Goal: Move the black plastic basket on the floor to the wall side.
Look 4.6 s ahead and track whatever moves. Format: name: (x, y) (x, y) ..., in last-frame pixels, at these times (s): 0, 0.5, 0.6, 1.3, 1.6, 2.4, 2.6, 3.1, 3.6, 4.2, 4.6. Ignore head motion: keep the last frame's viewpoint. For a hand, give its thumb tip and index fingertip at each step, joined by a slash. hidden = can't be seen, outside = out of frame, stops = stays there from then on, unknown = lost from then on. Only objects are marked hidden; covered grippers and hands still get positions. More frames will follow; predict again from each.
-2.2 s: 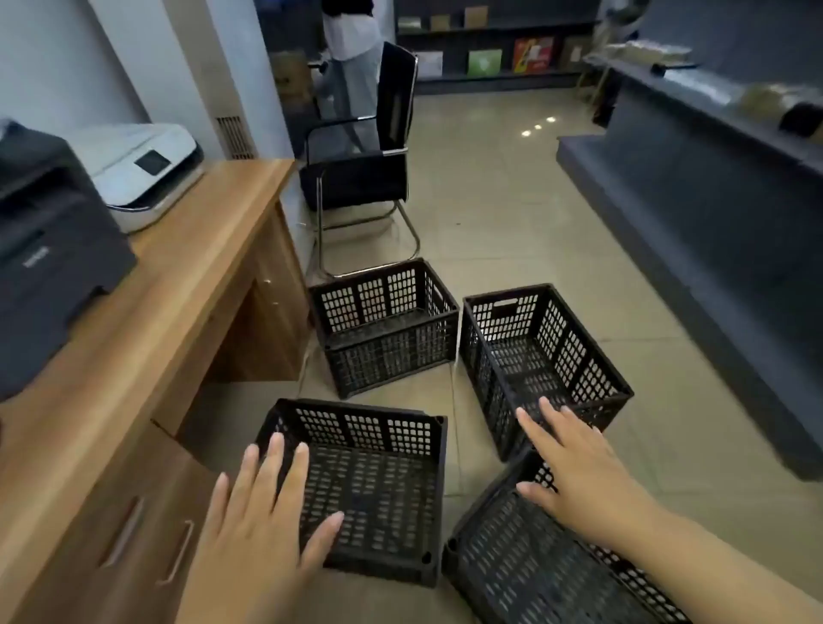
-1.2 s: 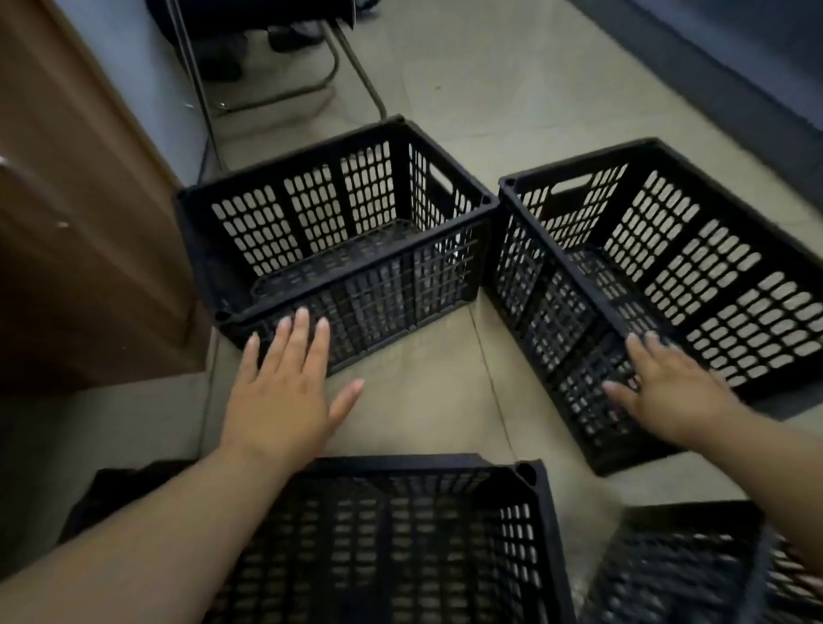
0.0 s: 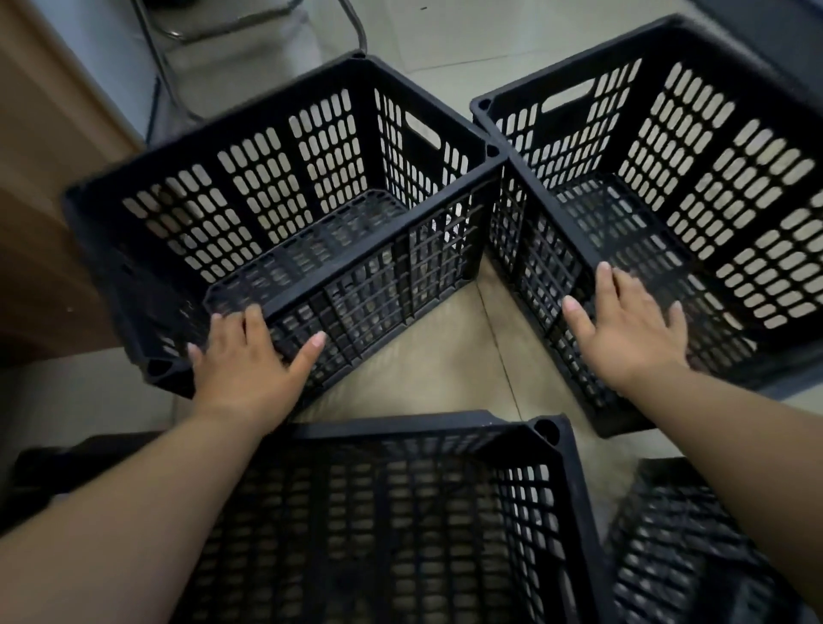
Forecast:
black plastic basket: (354, 540) (354, 540) (354, 540) (354, 540) (354, 540) (324, 577) (335, 588) outside outside outside outside
black plastic basket: (656, 225) (668, 269) (663, 277) stops
black plastic basket: (302, 238) (288, 275) (303, 287) stops
left hand: (320, 334)/(249, 300) (315, 427)/(239, 376) (348, 487)/(277, 408) (433, 560)/(350, 459) outside outside outside outside outside outside outside
right hand: (569, 296)/(604, 261) (583, 374)/(622, 321) (542, 455)/(587, 371) (524, 518)/(570, 435) outside/(783, 564) unknown

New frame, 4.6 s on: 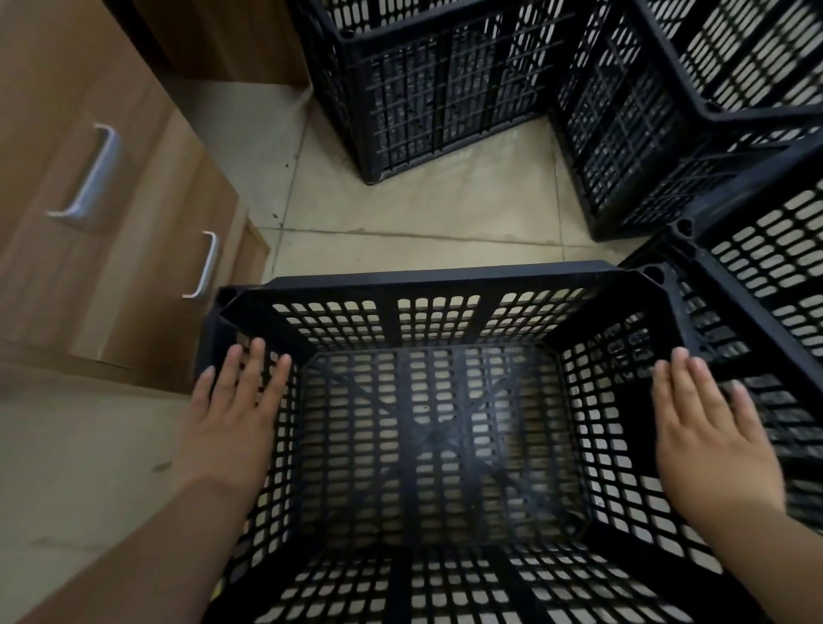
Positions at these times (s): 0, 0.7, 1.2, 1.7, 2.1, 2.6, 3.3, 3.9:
black plastic basket: (435, 444) (389, 572) outside hidden hidden outside hidden hidden
left hand: (255, 402)/(281, 342) outside/(119, 549) unknown
right hand: (692, 429)/(678, 359) (674, 474)/(633, 392) outside unknown

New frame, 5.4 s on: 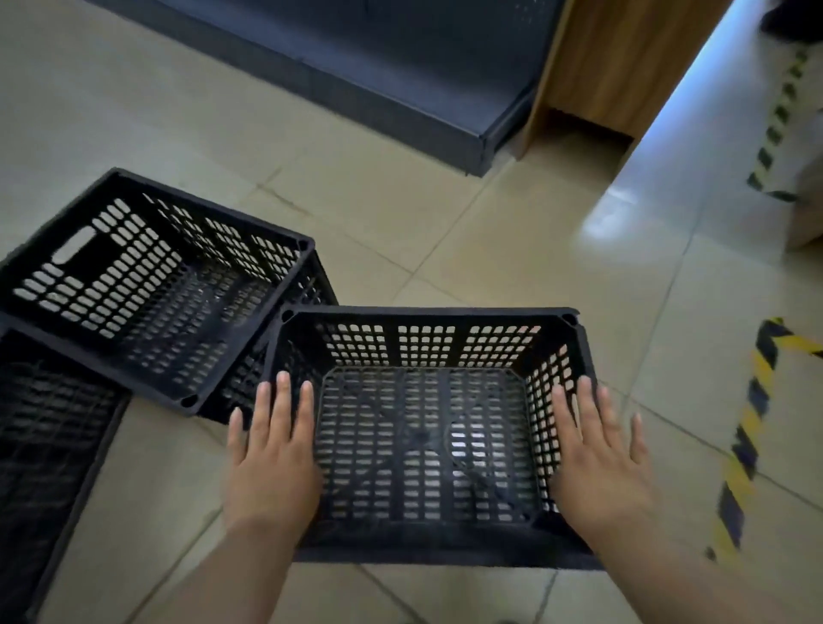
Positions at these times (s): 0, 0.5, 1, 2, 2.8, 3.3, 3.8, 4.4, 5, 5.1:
black plastic basket: (431, 431) (427, 430) (422, 436) outside hidden hidden hidden hidden hidden hidden
left hand: (303, 435)/(298, 374) (292, 409)/(300, 361) (283, 413)/(303, 366) outside unknown
right hand: (559, 452)/(574, 374) (567, 420)/(562, 368) (572, 408)/(558, 361) (456, 547)/(372, 504) outside unknown

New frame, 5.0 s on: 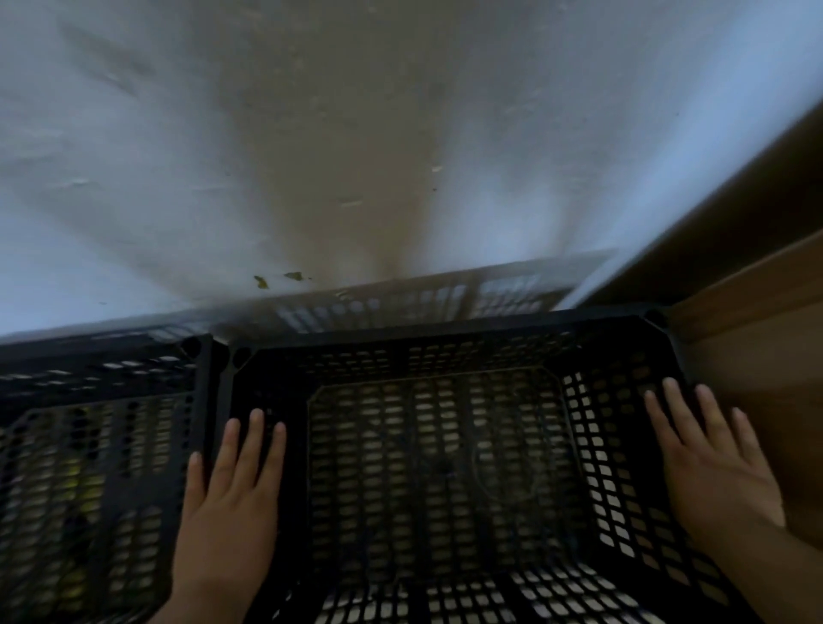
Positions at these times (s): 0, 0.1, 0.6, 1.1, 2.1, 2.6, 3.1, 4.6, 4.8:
black plastic basket: (444, 470) (447, 470) (447, 441) (537, 469) stops
left hand: (256, 499)/(274, 433) (260, 514)/(275, 431) (279, 449)/(265, 378) (268, 467)/(239, 381) unknown
right hand: (672, 487)/(646, 401) (686, 472)/(660, 399) (653, 396)/(637, 335) (632, 438)/(645, 336) unknown

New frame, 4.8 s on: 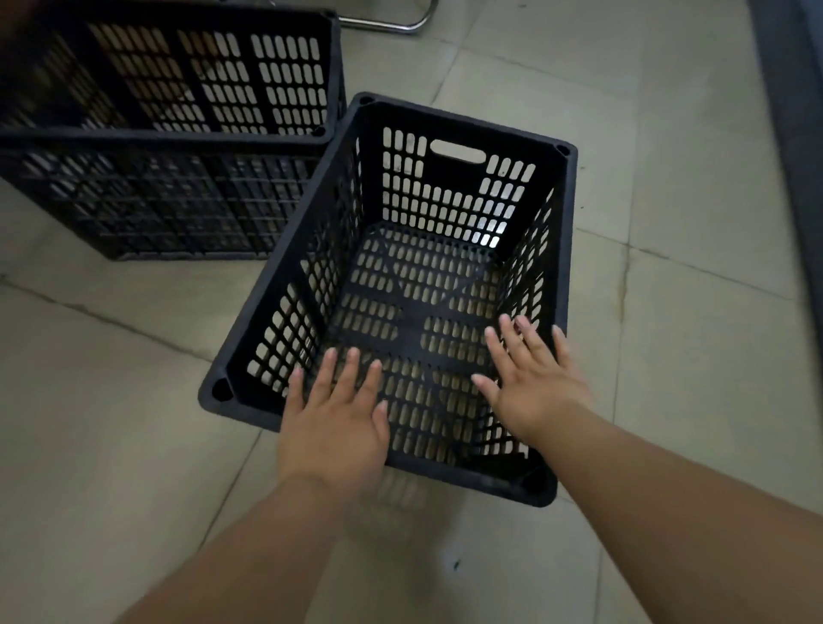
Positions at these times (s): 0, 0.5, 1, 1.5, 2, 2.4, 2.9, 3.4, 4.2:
black plastic basket: (411, 302) (424, 371) (327, 417) (303, 403) (296, 500) (296, 500) (292, 512) outside hidden
left hand: (381, 398)/(378, 343) (340, 485)/(344, 447) (165, 456)/(226, 420) (244, 493)/(240, 454) (201, 590)/(205, 520) (61, 498)/(90, 425) (36, 502)/(79, 429) outside unknown

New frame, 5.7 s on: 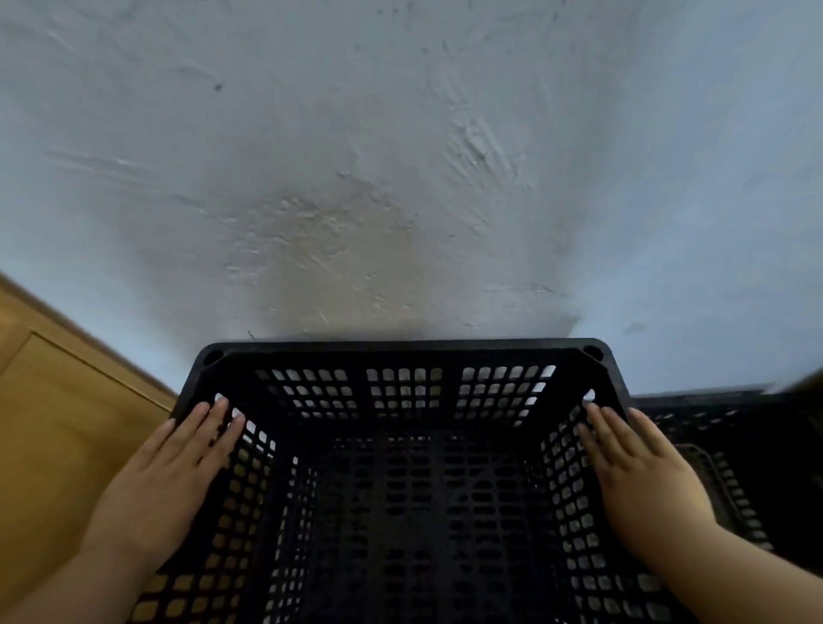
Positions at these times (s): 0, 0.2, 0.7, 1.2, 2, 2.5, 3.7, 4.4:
left hand: (153, 530)/(234, 421) (157, 531)/(236, 421) (168, 522)/(234, 417) (238, 483)/(289, 388) outside unknown
right hand: (601, 473)/(593, 440) (588, 471)/(582, 436) (586, 460)/(577, 425) (603, 445)/(582, 379) unknown

